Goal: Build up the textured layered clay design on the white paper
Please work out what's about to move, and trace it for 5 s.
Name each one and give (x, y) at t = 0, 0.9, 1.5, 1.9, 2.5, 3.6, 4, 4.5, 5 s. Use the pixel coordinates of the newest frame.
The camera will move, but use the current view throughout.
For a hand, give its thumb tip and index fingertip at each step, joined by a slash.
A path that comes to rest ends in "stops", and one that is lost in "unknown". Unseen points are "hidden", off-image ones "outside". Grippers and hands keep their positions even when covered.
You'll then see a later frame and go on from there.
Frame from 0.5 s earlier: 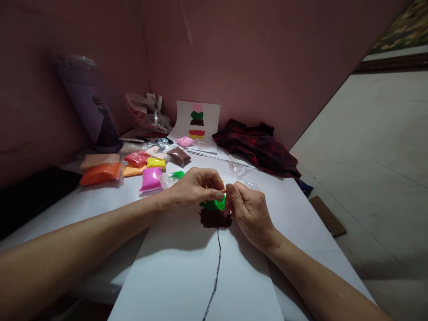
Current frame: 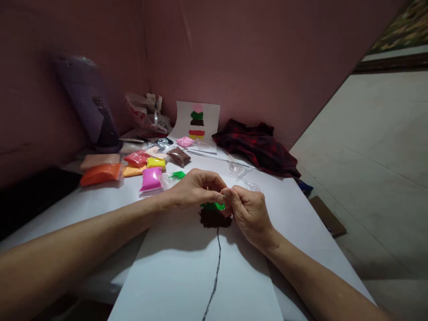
left hand: (226, 200)/(225, 195) (212, 156)/(208, 180) (223, 177)/(214, 178) (221, 169)/(209, 180) (213, 154)/(202, 184) (225, 182)/(214, 183) (221, 170)/(209, 191) (219, 178)/(216, 180) (215, 172)/(218, 174)
right hand: (225, 190)/(227, 211) (242, 182)/(233, 203) (241, 183)/(233, 204) (241, 182)/(233, 203) (242, 182)/(233, 203) (240, 183)/(232, 204) stops

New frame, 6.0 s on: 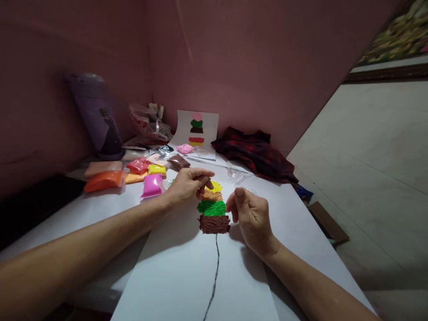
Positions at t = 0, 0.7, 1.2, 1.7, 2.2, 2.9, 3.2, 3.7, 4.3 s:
left hand: (211, 177)/(216, 175) (216, 174)/(208, 191) (216, 166)/(202, 191) (208, 175)/(212, 176) (206, 178)/(209, 181) (206, 179)/(209, 182) (207, 178)/(209, 181) (206, 177)/(208, 178) (208, 174)/(207, 180)
right hand: (237, 189)/(228, 210) (236, 190)/(228, 210) (251, 181)/(235, 200) (251, 172)/(248, 185) (253, 173)/(247, 182) (245, 176)/(238, 174) (239, 179)/(234, 174) (237, 180)/(233, 179) (240, 177)/(234, 183)

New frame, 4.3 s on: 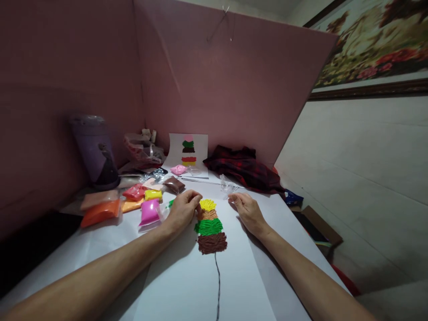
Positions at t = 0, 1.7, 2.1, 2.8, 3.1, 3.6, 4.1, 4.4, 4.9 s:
left hand: (203, 195)/(202, 201) (198, 194)/(199, 195) (198, 191)/(197, 199) (200, 189)/(197, 189) (199, 191)/(196, 197) (202, 192)/(197, 200) (207, 199)/(203, 199) stops

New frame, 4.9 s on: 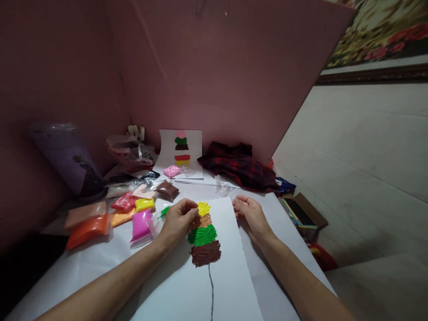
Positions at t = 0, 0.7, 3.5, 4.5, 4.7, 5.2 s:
white paper with layered clay design: (201, 277) (206, 267) (213, 231) (209, 222) stops
left hand: (200, 209)/(198, 210) (195, 206)/(199, 204) (186, 195)/(183, 204) (186, 196)/(182, 197) stops
right hand: (233, 198)/(233, 199) (234, 199)/(235, 202) (247, 190)/(243, 189) (232, 201)/(231, 193) stops

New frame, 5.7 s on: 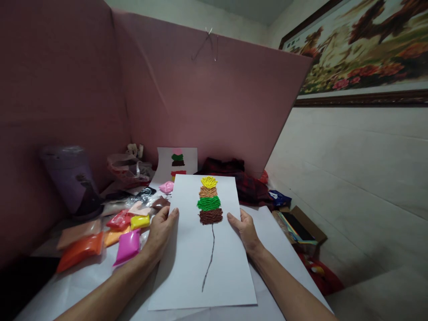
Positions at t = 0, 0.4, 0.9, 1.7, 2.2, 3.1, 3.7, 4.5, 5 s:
white paper with layered clay design: (205, 235) (205, 236) (204, 237) (208, 253) (207, 268) (202, 274) stops
right hand: (228, 213)/(226, 207) (228, 213)/(226, 208) (227, 213)/(226, 208) (228, 213)/(229, 208) (234, 219)/(234, 218) (229, 216)/(229, 221) (227, 215)/(229, 223) (225, 216)/(226, 225) (224, 217)/(225, 225)

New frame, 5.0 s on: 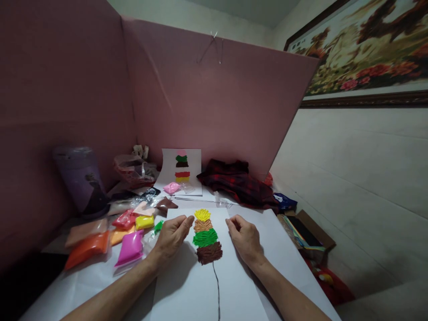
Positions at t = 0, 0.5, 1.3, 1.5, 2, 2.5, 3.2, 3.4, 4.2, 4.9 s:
left hand: (194, 216)/(184, 234) (191, 216)/(189, 218) (197, 221)/(185, 229) (196, 221)/(184, 229) (191, 215)/(186, 223) (192, 218)/(186, 228) (182, 195)/(179, 205) (174, 187)/(171, 192) (149, 187)/(152, 182) (163, 181)/(165, 179)

